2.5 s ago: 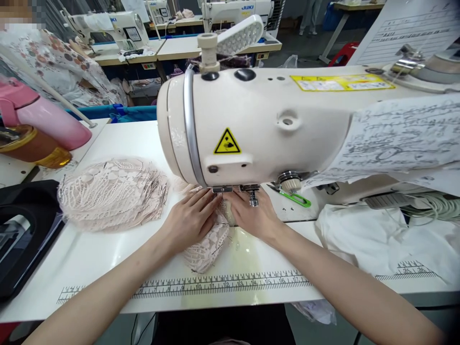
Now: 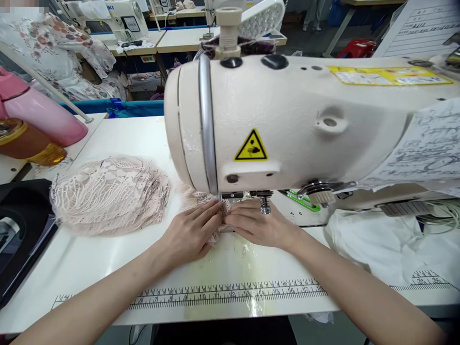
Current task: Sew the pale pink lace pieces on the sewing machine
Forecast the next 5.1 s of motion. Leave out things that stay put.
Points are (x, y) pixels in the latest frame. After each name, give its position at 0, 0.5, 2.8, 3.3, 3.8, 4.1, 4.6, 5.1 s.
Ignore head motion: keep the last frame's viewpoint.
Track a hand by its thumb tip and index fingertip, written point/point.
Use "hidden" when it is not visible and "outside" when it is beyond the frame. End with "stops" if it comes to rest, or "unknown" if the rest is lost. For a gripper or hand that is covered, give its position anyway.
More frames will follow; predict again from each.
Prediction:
left hand: (209, 229)/(224, 217) (212, 225)/(227, 214) (212, 218)/(221, 210) (208, 219)/(220, 203) (209, 218)/(221, 202) (215, 219)/(222, 201) stops

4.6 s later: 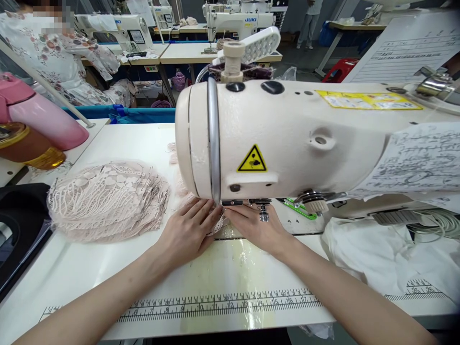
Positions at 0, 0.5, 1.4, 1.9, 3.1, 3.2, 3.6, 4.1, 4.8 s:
pale pink lace piece: (205, 213) (205, 211) (203, 207) (203, 207) (202, 209) (202, 209) (202, 207) (203, 205) (199, 203)
right hand: (238, 217)/(225, 212) (237, 215)/(225, 205) (227, 217)/(220, 220) (237, 213)/(226, 217) (240, 214)/(230, 212) (240, 214)/(230, 212) (247, 214)/(229, 212) unknown

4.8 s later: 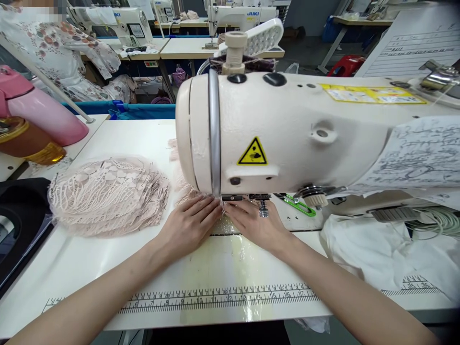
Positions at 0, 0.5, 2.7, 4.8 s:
pale pink lace piece: (109, 195) (109, 195) (109, 195) (198, 236)
left hand: (215, 219)/(225, 208) (215, 215)/(219, 204) (172, 177)/(177, 156) (214, 219)/(222, 200)
right hand: (234, 211)/(226, 205) (224, 218)/(220, 203) (239, 208)/(224, 200) unknown

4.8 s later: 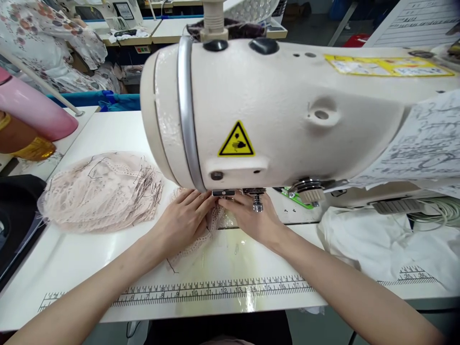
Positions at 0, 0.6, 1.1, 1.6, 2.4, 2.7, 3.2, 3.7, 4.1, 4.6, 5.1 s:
pale pink lace piece: (194, 230) (193, 229) (194, 223) (195, 208) (205, 211) (207, 210) (207, 210) (210, 208) (211, 207) (211, 205) (207, 202)
left hand: (208, 214)/(218, 194) (209, 213)/(220, 194) (204, 223)/(212, 206) (171, 233)/(177, 227) (202, 211)/(215, 206) (199, 213)/(220, 199) (201, 211)/(219, 197) (209, 215)/(217, 198) (209, 213)/(218, 197) (205, 214)/(218, 201) (200, 213)/(214, 199)

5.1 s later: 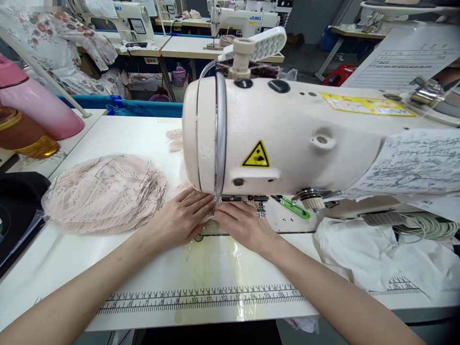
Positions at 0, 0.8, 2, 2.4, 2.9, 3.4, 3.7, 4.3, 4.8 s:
pale pink lace piece: (211, 208) (211, 207) (210, 203) (211, 205) (206, 206) (201, 207) (202, 210) (204, 218) (204, 217)
left hand: (203, 218)/(218, 205) (210, 221)/(217, 204) (211, 217)/(221, 212) (209, 214)/(214, 211) (207, 223)/(200, 228) (208, 223)/(198, 233) (211, 230)/(215, 217) (206, 231)/(221, 208) (205, 227)/(220, 205)
right hand: (224, 214)/(217, 217) (227, 213)/(221, 213) (234, 208)/(225, 205) (233, 207)/(226, 210) (224, 224)/(218, 227) (213, 232)/(212, 238) (213, 235)/(211, 236) (216, 232)/(212, 236) (216, 229)/(214, 235)

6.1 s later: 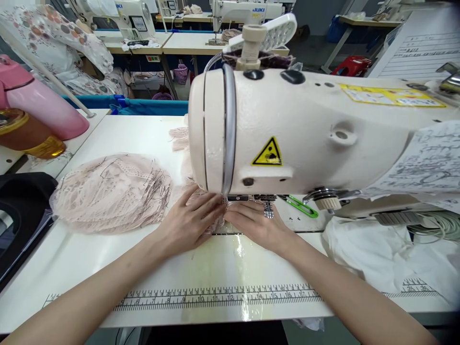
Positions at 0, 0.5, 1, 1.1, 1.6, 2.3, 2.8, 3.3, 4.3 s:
pale pink lace piece: (208, 209) (202, 203) (200, 201) (200, 201) (200, 198) (198, 194) (198, 192) (199, 190) (202, 193)
left hand: (215, 223)/(227, 207) (212, 212)/(216, 209) (212, 212)/(218, 202) (214, 214)/(221, 203) (215, 214)/(222, 201) (217, 213)/(222, 201) (217, 215)/(222, 201) (216, 213)/(221, 199) (186, 196)/(184, 192)
right hand: (236, 213)/(228, 218) (229, 215)/(220, 218) (237, 209)/(226, 212) (236, 208)/(228, 209) (237, 209)/(225, 201) (233, 213)/(226, 203) (227, 215)/(222, 202) (226, 213)/(223, 199) (236, 202)/(237, 198)

